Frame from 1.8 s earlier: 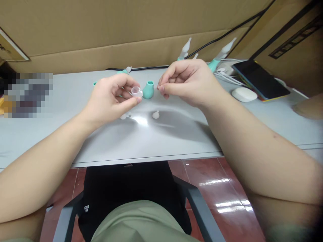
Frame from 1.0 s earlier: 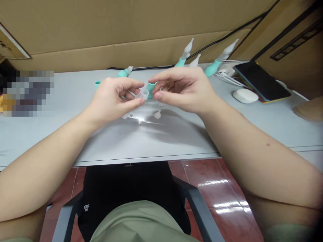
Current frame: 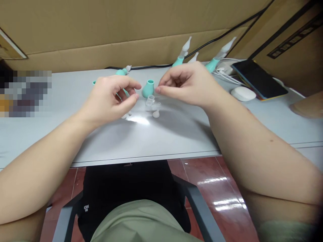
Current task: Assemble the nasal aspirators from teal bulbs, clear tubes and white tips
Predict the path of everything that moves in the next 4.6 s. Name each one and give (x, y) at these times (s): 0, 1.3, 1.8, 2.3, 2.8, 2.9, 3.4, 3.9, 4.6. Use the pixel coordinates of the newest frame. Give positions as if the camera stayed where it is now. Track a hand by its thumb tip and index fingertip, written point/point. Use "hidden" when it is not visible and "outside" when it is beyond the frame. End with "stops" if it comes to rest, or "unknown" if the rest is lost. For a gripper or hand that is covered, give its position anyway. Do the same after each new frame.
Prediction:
white cone tip: (156, 114) (147, 98) (142, 92) (143, 93) (143, 90) (142, 90) (142, 88) (141, 89) (141, 91)
left hand: (135, 97)/(139, 93) (153, 103)/(150, 97) (147, 99)/(144, 92) (145, 100)/(145, 94) (143, 98)/(143, 95) (144, 96)/(142, 95) (149, 94)/(143, 96) (147, 94)/(143, 93) (145, 97)/(144, 99)
right hand: (147, 94)/(160, 92) (133, 90)/(149, 93) (133, 95)/(143, 93) (132, 99)/(144, 94) (134, 95)/(140, 90) (138, 92)/(139, 93) (142, 85)/(137, 92) (137, 86)/(138, 91) (135, 92)/(149, 89)

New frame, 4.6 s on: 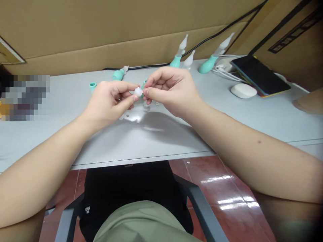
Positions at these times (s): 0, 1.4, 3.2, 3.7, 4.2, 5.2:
white cone tip: (138, 92) (142, 106) (147, 113) stops
assembled teal nasal aspirator: (187, 65) (187, 65) (187, 65) (182, 72) (184, 69) (185, 65)
left hand: (142, 98)/(142, 99) (137, 106)/(139, 108) (122, 68)/(123, 70) (101, 52)/(99, 56) (117, 71)/(114, 68) (120, 70)/(115, 74)
right hand: (132, 93)/(146, 89) (142, 113)/(136, 102) (204, 23)/outside (177, 67)/(180, 59) (172, 65)/(178, 61) (178, 68)/(185, 59)

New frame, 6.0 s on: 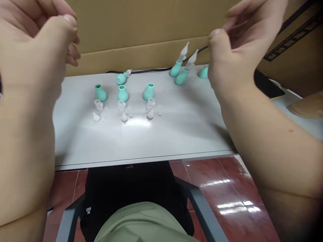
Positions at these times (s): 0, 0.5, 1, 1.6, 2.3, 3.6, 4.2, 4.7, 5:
white cone tip: (96, 117) (96, 117) (96, 117) (98, 116) (101, 86) (106, 91) (106, 92) (107, 96) (106, 96)
right hand: (211, 36)/(221, 25) (158, 68)/(158, 66) (146, 84)/(141, 85) (111, 115)/(112, 120) (107, 87)/(110, 82) (96, 88)/(111, 91) (100, 92)/(110, 87) (100, 87)/(109, 91) (97, 88)/(111, 92)

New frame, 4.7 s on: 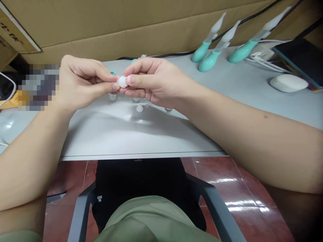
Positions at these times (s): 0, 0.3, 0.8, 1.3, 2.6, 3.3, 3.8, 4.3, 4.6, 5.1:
white cone tip: (122, 82) (122, 82) (105, 65) (111, 71) (132, 77) (134, 81) (131, 75) (130, 74) (130, 76) (128, 84)
left hand: (115, 108)/(111, 83) (117, 108)/(111, 84) (95, 77)/(94, 68) (103, 75)/(99, 70) (128, 96)/(122, 80) (128, 98)/(120, 83) (128, 95)/(122, 78) (118, 95)/(114, 74) (117, 96)/(118, 72) (130, 106)/(132, 78)
right hand: (118, 67)/(126, 75) (114, 69)/(128, 76) (121, 75)/(123, 86) (120, 92)/(118, 96) (125, 70)/(139, 73) (122, 77)/(144, 74) (120, 75)/(138, 76) (125, 70)/(138, 73) (128, 75)/(134, 74) (121, 86)/(131, 85)

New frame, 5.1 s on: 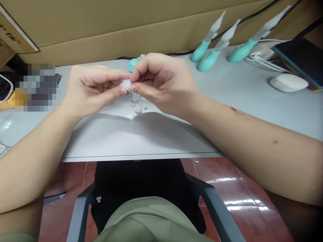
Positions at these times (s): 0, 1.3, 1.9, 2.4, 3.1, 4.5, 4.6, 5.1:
white cone tip: (126, 85) (127, 83) (126, 84) (115, 87) hidden (109, 108) stops
clear plastic tube: (111, 98) (111, 98) (111, 98) (111, 98) (111, 98) (126, 79) stops
left hand: (129, 106)/(130, 78) (132, 98)/(131, 78) (131, 96)/(128, 82) (116, 102)/(115, 84) unknown
right hand: (119, 86)/(130, 85) (125, 83)/(131, 82) (126, 79)/(131, 86) (130, 82)/(136, 83) (134, 80)/(132, 92) (131, 78)/(131, 77) (134, 78)/(132, 78) (98, 98)/(108, 84)

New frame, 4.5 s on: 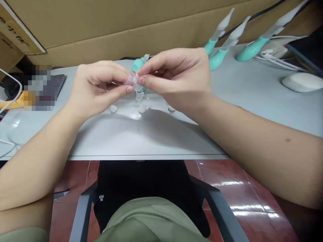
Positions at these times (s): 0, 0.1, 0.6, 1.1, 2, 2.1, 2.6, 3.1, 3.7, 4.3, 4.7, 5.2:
clear plastic tube: (131, 80) (131, 80) (131, 80) (131, 80) (134, 84) (134, 84) (133, 80) (131, 77) (130, 77) (129, 76) (145, 61) (146, 62)
small clear connector: (138, 84) (137, 84) (138, 83) (137, 84) (139, 88) (139, 88) (139, 84) (140, 80) (139, 81) (138, 83) (153, 65) (152, 65)
left hand: (136, 90)/(136, 88) (137, 87)/(135, 89) (146, 83)/(135, 86) (144, 84)/(133, 88) (138, 89)/(138, 95) (138, 88)/(138, 95) (138, 96)/(139, 87) (132, 88)/(131, 80) (137, 83)/(129, 82) (136, 81)/(131, 84) (107, 74)/(103, 46) (123, 79)/(116, 77)
right hand: (135, 79)/(136, 78) (138, 78)/(136, 79) (102, 98)/(112, 85) (138, 81)/(136, 84) (125, 90)/(140, 80) (125, 90)/(141, 80) (124, 77)/(142, 78) (98, 85)/(114, 65) (130, 88)/(135, 84) (122, 86)/(137, 82) (87, 75)/(104, 38) (137, 71)/(143, 57)

